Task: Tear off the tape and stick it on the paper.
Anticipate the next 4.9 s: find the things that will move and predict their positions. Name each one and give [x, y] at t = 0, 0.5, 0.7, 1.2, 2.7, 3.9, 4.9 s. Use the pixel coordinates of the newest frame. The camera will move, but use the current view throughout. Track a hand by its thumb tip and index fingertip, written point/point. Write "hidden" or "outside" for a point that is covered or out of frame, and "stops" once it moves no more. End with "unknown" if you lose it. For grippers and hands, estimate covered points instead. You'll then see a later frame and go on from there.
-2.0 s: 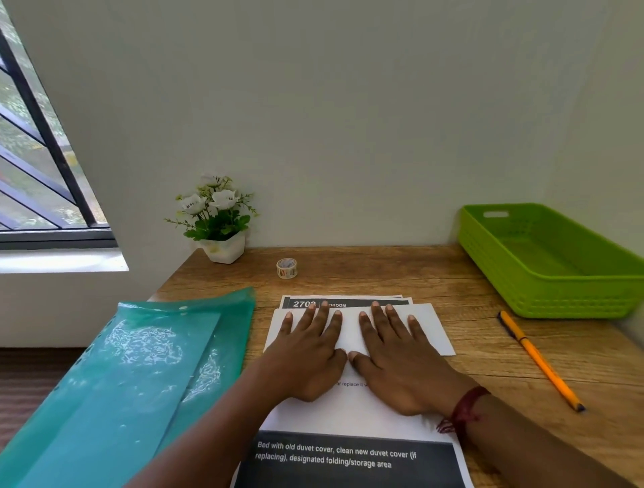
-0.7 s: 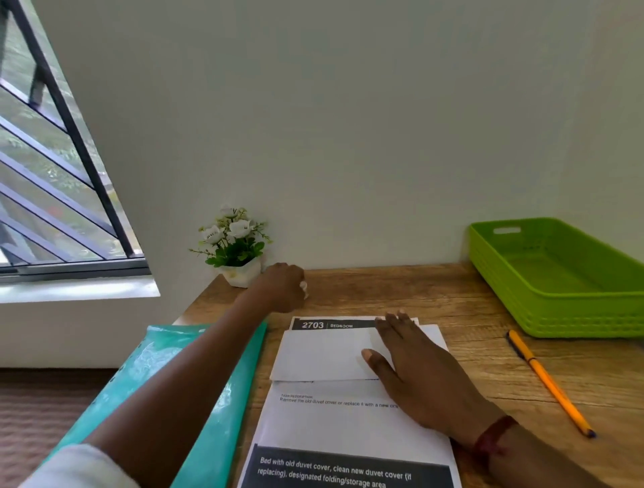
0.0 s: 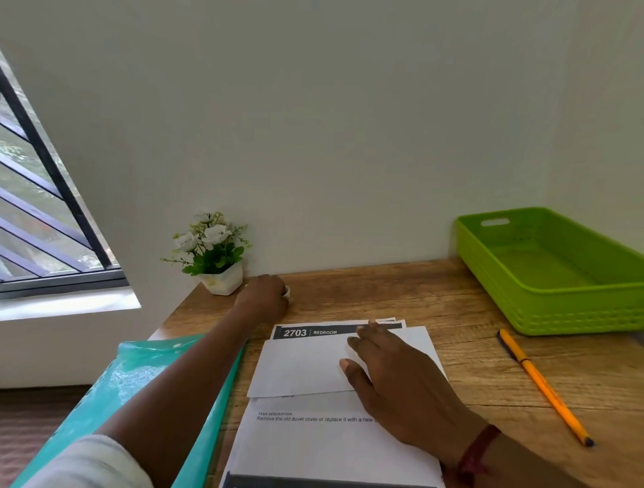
small patterned tape roll: [287, 293] [331, 292] [342, 313] [335, 313] [332, 320] stops
left hand: [289, 298]/[281, 303] [329, 293]/[337, 297] [339, 308]/[354, 314] [329, 314]/[352, 316] [348, 341]/[354, 325] [352, 341]/[348, 314] [352, 339]/[348, 316]
right hand: [344, 358]/[340, 330] [351, 343]/[351, 324] [346, 335]/[349, 306] [350, 332]/[349, 315] [352, 327]/[354, 303] [352, 326]/[352, 318] [352, 327]/[354, 323]

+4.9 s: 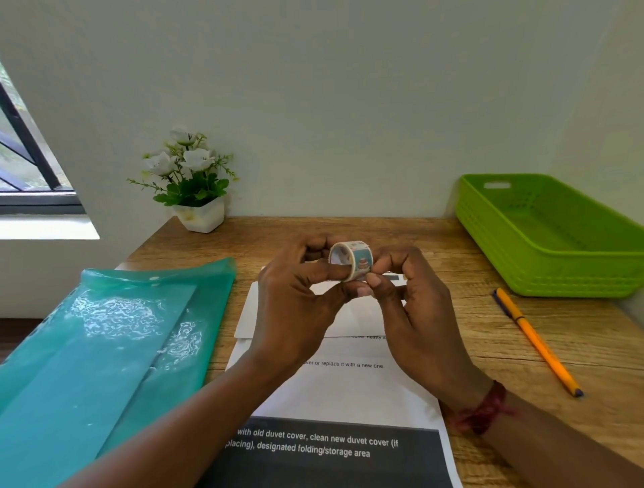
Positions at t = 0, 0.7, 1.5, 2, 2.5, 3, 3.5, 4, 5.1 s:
small patterned tape roll: [351, 260] [352, 261] [351, 263] [354, 266] [355, 265] [354, 265] [362, 264] [360, 273] [353, 274]
left hand: [368, 283]/[361, 259] [372, 280]/[363, 256] [373, 282]/[360, 262] [376, 285]/[364, 264] [378, 286]/[366, 269] [373, 282]/[364, 278] [355, 278]/[364, 275] [354, 276]/[364, 280] [347, 265]/[357, 280]
right hand: [369, 270]/[370, 266] [376, 262]/[378, 257] [374, 272]/[370, 269] [373, 265]/[373, 260] [374, 268]/[370, 265] [370, 265]/[369, 253] [380, 259]/[378, 258] [376, 264]/[376, 262] [378, 265]/[380, 263]

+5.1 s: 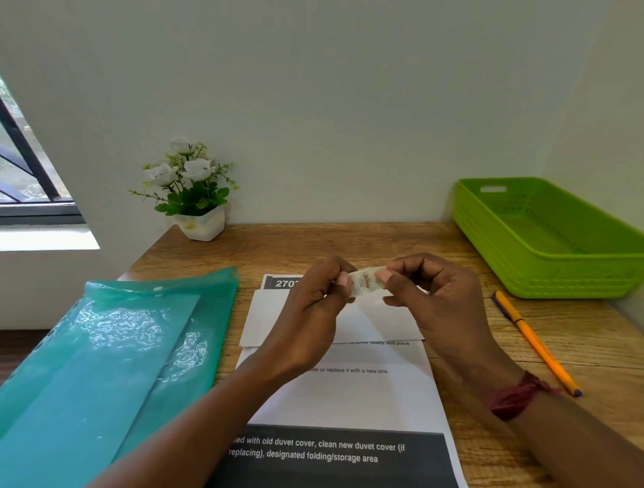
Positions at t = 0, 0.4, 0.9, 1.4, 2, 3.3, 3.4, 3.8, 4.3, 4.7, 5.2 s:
small patterned tape roll: [357, 283] [351, 280] [349, 277] [347, 273] [261, 231] [246, 249] stops
small piece of patterned tape: hidden hidden [363, 279] [367, 276] [391, 261] [429, 279] [431, 280] [423, 286] stops
left hand: [351, 274]/[360, 288] [341, 270]/[353, 288] [338, 268]/[350, 286] [332, 264]/[344, 281] [251, 228]/[256, 222] [406, 288]/[402, 279] [411, 295]/[405, 284] [412, 310]/[411, 277] [407, 311]/[409, 277] stops
right hand: [380, 272]/[382, 271] [377, 274]/[379, 270] [377, 275]/[378, 268] [385, 270]/[383, 264] [401, 266]/[404, 249] [423, 269]/[416, 270] [424, 272]/[414, 273] [419, 278]/[409, 278] stops

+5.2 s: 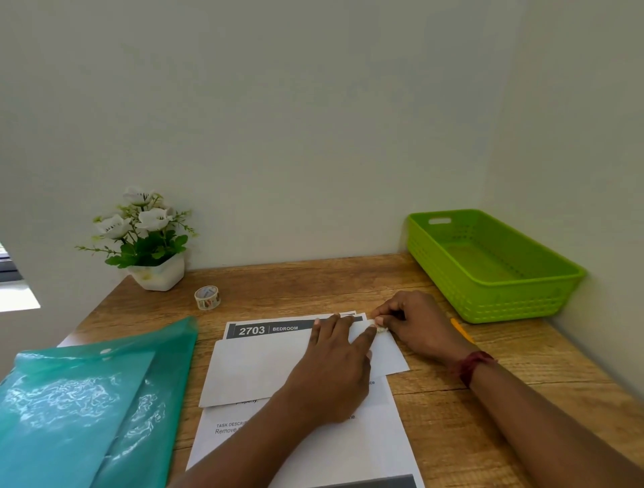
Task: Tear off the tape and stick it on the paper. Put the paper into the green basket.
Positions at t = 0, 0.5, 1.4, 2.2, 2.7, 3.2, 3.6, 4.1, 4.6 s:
folded white paper: [296, 363] [296, 363] [296, 363] [296, 363] [296, 363] [301, 375] [298, 365] [291, 332] [380, 334]
small piece of patterned tape: [379, 327] [380, 326] [378, 332] [378, 332] [378, 332] [378, 332] [378, 332] [331, 280] hidden
left hand: [369, 349]/[374, 314] [370, 351]/[376, 317] [368, 349]/[376, 323] [368, 349]/[372, 328] [309, 299]/[316, 287] [267, 360]/[259, 329] [275, 320]/[248, 331] [261, 276]/[253, 305] [323, 275]/[333, 307]
right hand: [378, 317]/[370, 314] [382, 318]/[377, 313] [408, 319]/[387, 330] [409, 321]/[393, 336] [349, 319]/[330, 330] [278, 393]/[301, 384] [285, 392]/[310, 395] [315, 366]/[327, 413] [396, 315]/[375, 340]

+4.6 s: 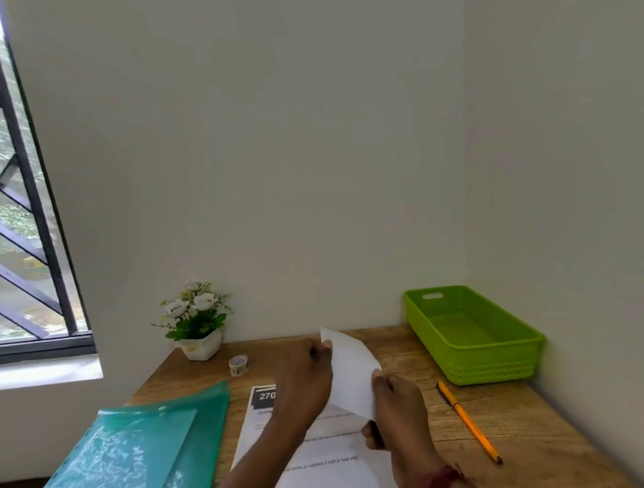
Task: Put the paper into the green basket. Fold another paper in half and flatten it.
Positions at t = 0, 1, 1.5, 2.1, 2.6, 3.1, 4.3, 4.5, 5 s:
folded white paper: [351, 372] [467, 295] [466, 324] [465, 330] [462, 333] stops
printed sheet headed 2703 Bedroom: [324, 453] [324, 453] [324, 453] [324, 453] [324, 453] [324, 453] [306, 446] [305, 436] [309, 440]
left hand: [324, 339]/[331, 363] [481, 319]/[452, 308] [472, 339]/[448, 332] [476, 340]/[444, 337] [420, 351]/[400, 318] [300, 396]/[302, 372] [292, 418]/[275, 355] [292, 413]/[275, 352] [278, 401]/[285, 382]
right hand: [377, 369]/[363, 390] [488, 282]/[484, 288] [483, 314]/[499, 325] [489, 317]/[499, 316] [426, 310]/[426, 304] [343, 395]/[341, 388] [356, 372]/[343, 357] [356, 365]/[342, 355] [355, 384]/[348, 377]

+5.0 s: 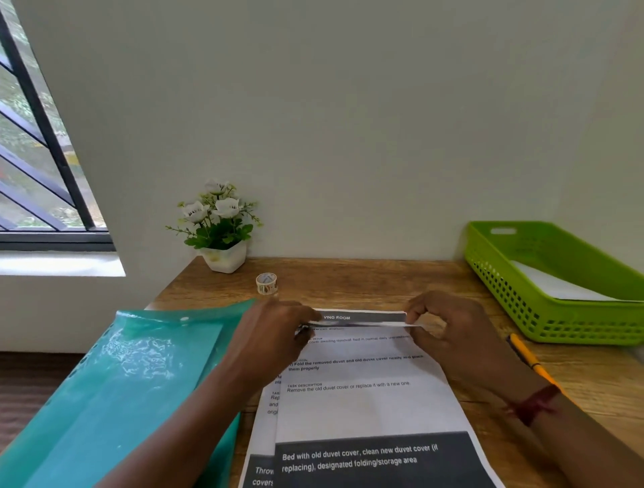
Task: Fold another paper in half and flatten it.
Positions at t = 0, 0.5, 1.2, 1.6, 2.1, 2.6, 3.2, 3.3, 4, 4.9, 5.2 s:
printed sheet headed 2703 Bedroom: [364, 392] [363, 412] [353, 417] [354, 405] [363, 408] [366, 411] [366, 410] [365, 410] [379, 387] [363, 379] [364, 378]
left hand: [315, 331]/[325, 312] [328, 358]/[343, 335] [349, 381]/[347, 333] [346, 378]/[328, 327] [348, 375]/[326, 325] [343, 361]/[322, 324] [341, 358]/[321, 327] [343, 358]/[321, 321] [325, 337]/[322, 300] [363, 384]/[351, 337] [364, 392]/[356, 341]
right hand: [413, 326]/[408, 318] [386, 359]/[363, 335] [341, 396]/[348, 336] [360, 386]/[370, 331] [368, 383]/[373, 328] [361, 365]/[373, 330] [394, 362]/[383, 325] [393, 361]/[381, 324] [421, 324]/[419, 320] [369, 389]/[363, 343] [369, 392]/[360, 341]

